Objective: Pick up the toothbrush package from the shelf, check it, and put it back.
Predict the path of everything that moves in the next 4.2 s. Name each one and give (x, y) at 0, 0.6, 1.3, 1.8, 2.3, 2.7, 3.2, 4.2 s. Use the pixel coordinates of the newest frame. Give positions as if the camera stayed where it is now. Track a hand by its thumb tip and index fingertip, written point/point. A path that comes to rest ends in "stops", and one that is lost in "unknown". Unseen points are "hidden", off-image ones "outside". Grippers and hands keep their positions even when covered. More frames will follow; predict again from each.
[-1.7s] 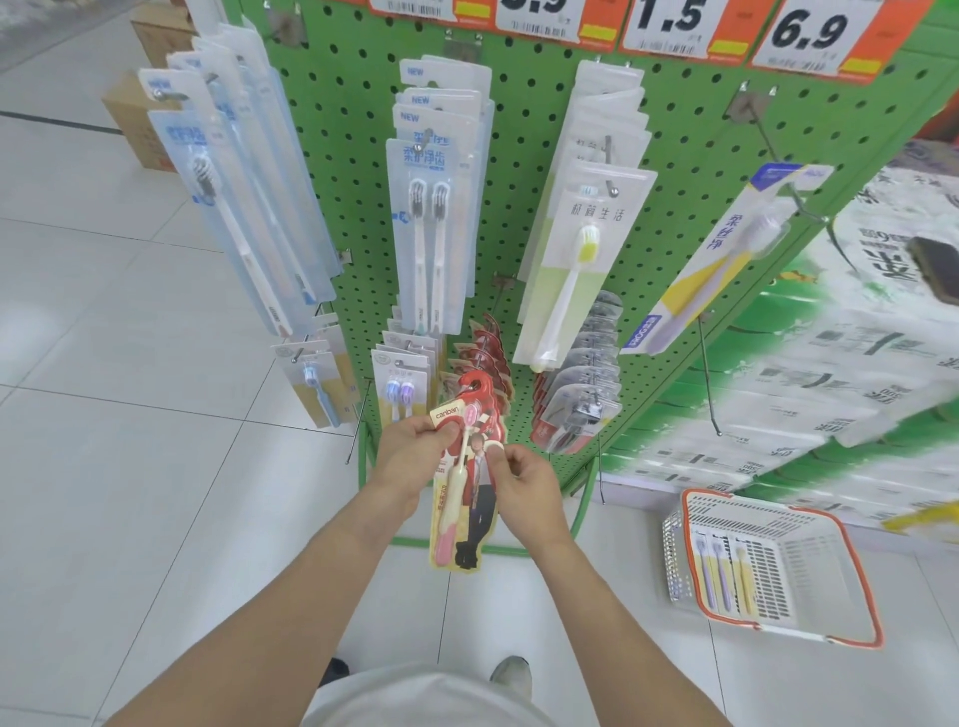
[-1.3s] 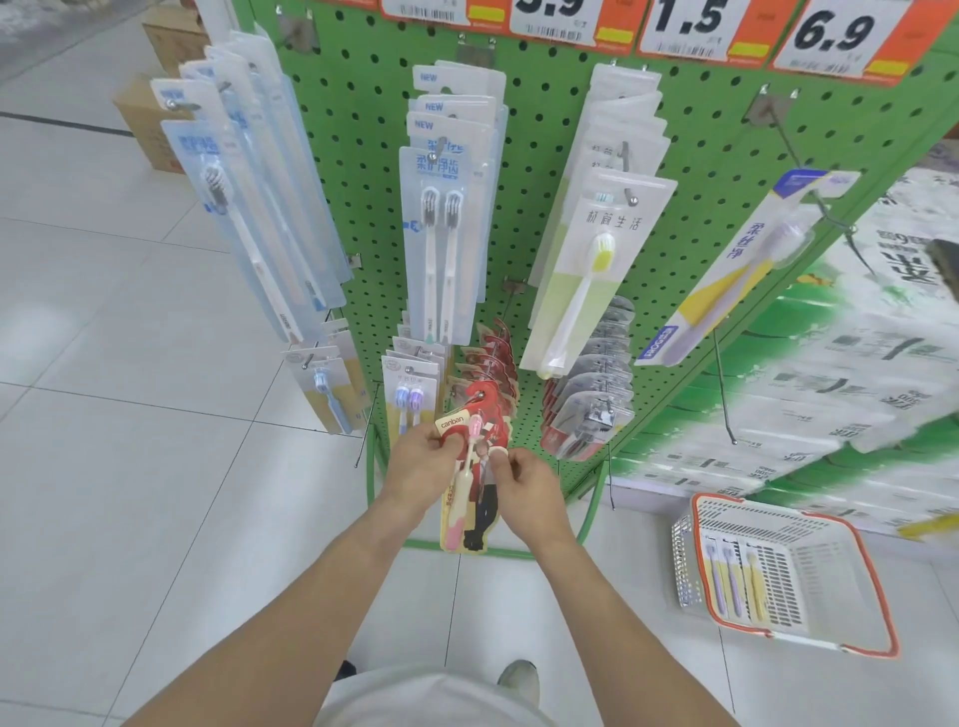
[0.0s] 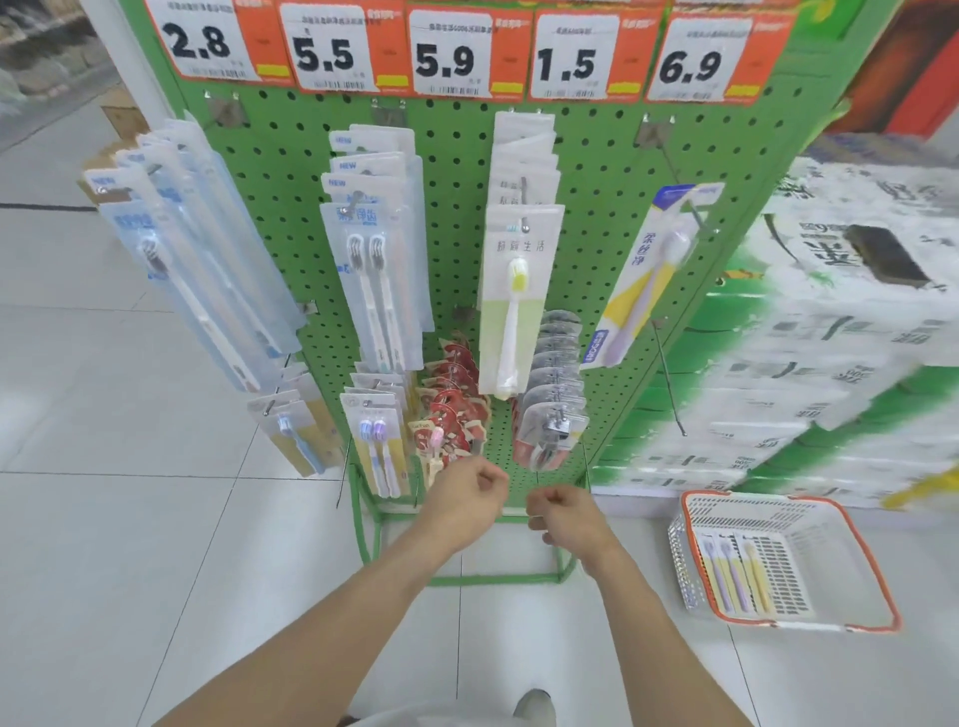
Colgate twin pack, grey and green brushes: (547, 436) (557, 454) (516, 535) (477, 524) (462, 512) (463, 511) (456, 496) (472, 539)
left hand: (504, 479)/(508, 481) (538, 431)/(539, 428) (478, 454)/(486, 458) (447, 493)/(446, 469) (435, 481)/(424, 464) (433, 482)/(427, 463) (455, 476)/(407, 453) (462, 512)/(470, 488)
right hand: (529, 501)/(526, 503) (577, 421)/(576, 411) (545, 479)/(541, 464) (476, 536)/(478, 493) (491, 565)/(483, 549) (496, 536)/(483, 551) (475, 543)/(484, 550) (484, 512)/(491, 486)

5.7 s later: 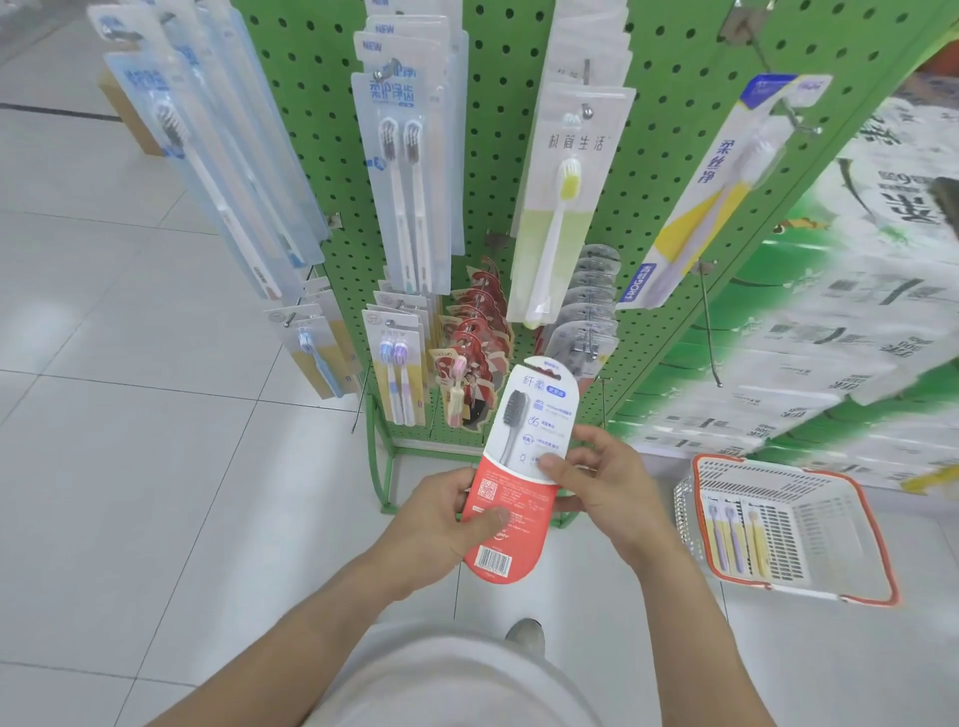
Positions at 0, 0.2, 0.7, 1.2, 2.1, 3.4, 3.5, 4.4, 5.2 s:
Colgate twin pack, grey and green brushes: (520, 468) (522, 473) (575, 462) (603, 424) (589, 403) (594, 395) (597, 394) (593, 368) (595, 361)
left hand: (506, 514)/(507, 492) (524, 525)/(515, 490) (513, 508)/(539, 457) (550, 436)/(534, 397) (552, 393)/(553, 387) (560, 391)/(566, 394) (562, 389)/(565, 394) (554, 376)/(559, 381) (537, 361)/(540, 361)
right hand: (540, 461)/(548, 433) (540, 474)/(549, 444) (562, 431)/(537, 459) (591, 429)/(581, 432) (579, 408)/(568, 407) (591, 395)/(579, 414) (590, 398)/(579, 416) (617, 353)/(608, 355) (628, 356)/(606, 347)

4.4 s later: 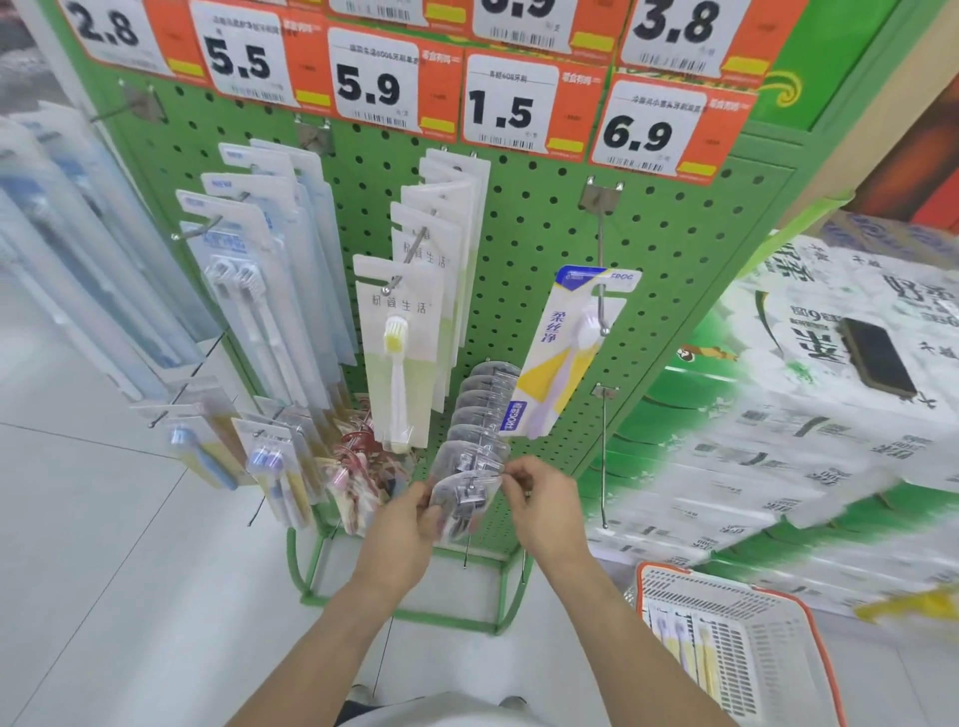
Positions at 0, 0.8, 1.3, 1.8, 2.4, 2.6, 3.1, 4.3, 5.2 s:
Colgate twin pack, green and pink brushes: (462, 459) (448, 466) (378, 513) (379, 576) (418, 608) (436, 616) (464, 601) (459, 574) (475, 610)
left hand: (439, 498)/(442, 505) (422, 480)/(424, 481) (358, 514)/(357, 519) (317, 522)/(331, 522) (385, 570)/(387, 530) (406, 571)/(405, 533) (439, 580)/(448, 559) (483, 560)/(460, 533) (481, 609)/(487, 563)
right hand: (509, 476)/(501, 477) (522, 480)/(498, 469) (496, 517)/(484, 509) (408, 576)/(406, 577) (433, 637)/(432, 612) (457, 617)/(446, 618) (490, 606)/(483, 628) (449, 622)/(471, 594) (506, 522)/(500, 518)

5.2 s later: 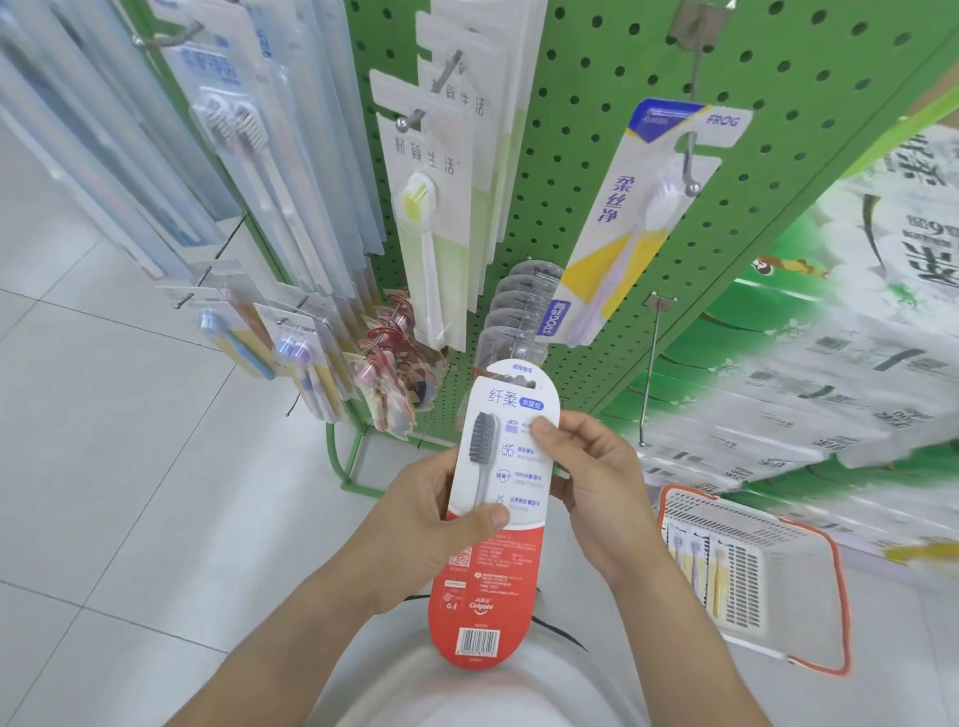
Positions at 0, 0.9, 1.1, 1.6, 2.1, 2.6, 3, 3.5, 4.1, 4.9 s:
Colgate twin pack, green and pink brushes: (496, 513) (544, 475) (551, 478) (540, 474) (515, 488) (494, 445) (491, 476) (478, 476) (516, 391) (520, 400)
left hand: (502, 512)/(511, 469) (524, 529)/(535, 507) (519, 558)/(534, 513) (527, 509)/(526, 500) (505, 472)/(509, 463) (502, 490)/(483, 484) (516, 490)/(488, 464) (488, 426)/(490, 382) (508, 395)/(519, 355) (510, 389)/(517, 349)
right hand: (535, 430)/(530, 426) (575, 422)/(585, 420) (592, 420)/(596, 429) (564, 438)/(584, 431) (527, 469)/(546, 449) (508, 448)/(524, 414) (515, 434)/(502, 425) (507, 426)/(492, 416) (544, 432)/(523, 413) (529, 358)/(532, 355)

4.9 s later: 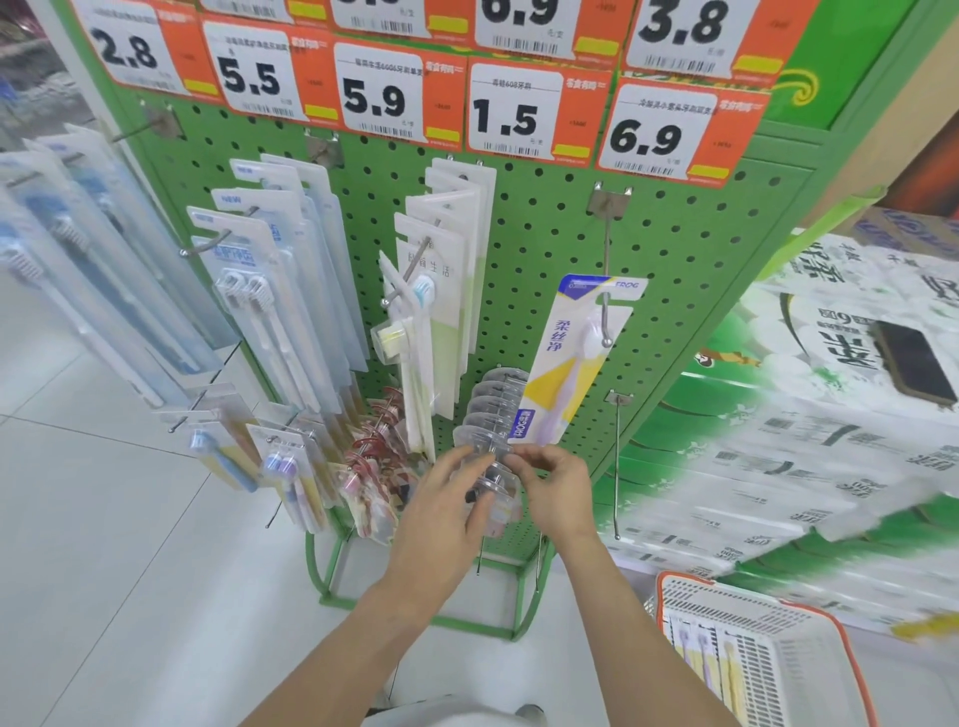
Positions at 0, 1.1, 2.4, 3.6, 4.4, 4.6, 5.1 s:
Colgate twin pack, green and pink brushes: (499, 499) (393, 577) stops
Colgate twin pack, navy and white brushes: hidden (461, 464) (419, 594) (445, 600) (447, 601) (447, 606) (417, 633)
left hand: (488, 490)/(493, 451) (435, 482)/(446, 472) (362, 543)/(369, 553) (394, 548)/(415, 533) (418, 595)/(428, 584) (416, 599)/(407, 585) (390, 627)/(402, 598)
right hand: (506, 456)/(508, 454) (509, 466)/(499, 457) (461, 588)/(466, 560) (450, 632)/(445, 638) (459, 630)/(453, 624) (456, 638)/(450, 627) (395, 679)/(403, 638)

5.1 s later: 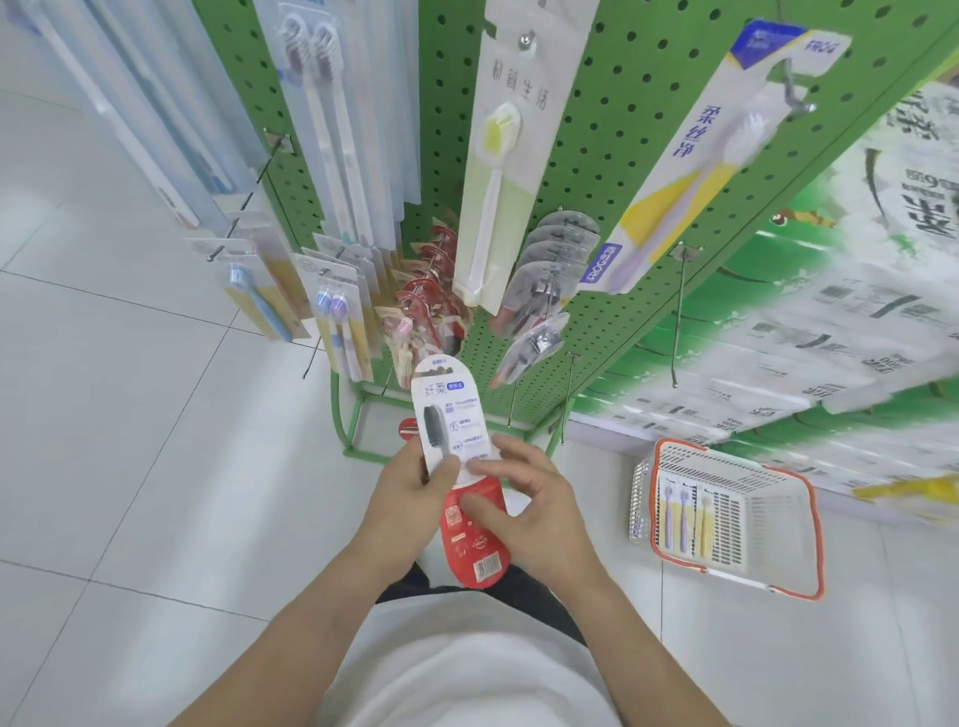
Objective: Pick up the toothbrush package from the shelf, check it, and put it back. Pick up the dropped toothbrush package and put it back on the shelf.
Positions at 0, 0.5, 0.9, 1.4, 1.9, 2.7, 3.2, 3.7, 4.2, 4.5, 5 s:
Colgate twin pack, green and pink brushes: (409, 429) (409, 429) (409, 429) (409, 429) (409, 429) (409, 429) (409, 429) (409, 429) (427, 441) (428, 475) (378, 535)
Colgate twin pack, navy and white brushes: (460, 471) (481, 504) (506, 520) (499, 503) (516, 437) (522, 367) (547, 352) hidden hidden hidden hidden
left hand: (453, 457)/(461, 433) (484, 507)/(491, 478) (523, 525)/(538, 509) (526, 523)/(533, 489) (516, 451)/(514, 419) (529, 401)/(495, 342) (408, 490)/(413, 495) (392, 471)/(393, 478) (390, 482)/(393, 487) (392, 495)/(389, 497) (377, 571)/(357, 571)
right hand: (464, 496)/(467, 465) (521, 532)/(526, 505) (578, 569)/(574, 531) (543, 517)/(536, 498) (544, 459)/(534, 475) (548, 388)/(541, 408) (473, 506)/(471, 503) (445, 456)/(444, 460) (445, 448)/(446, 434) (442, 466)/(441, 469) (410, 556)/(413, 538)

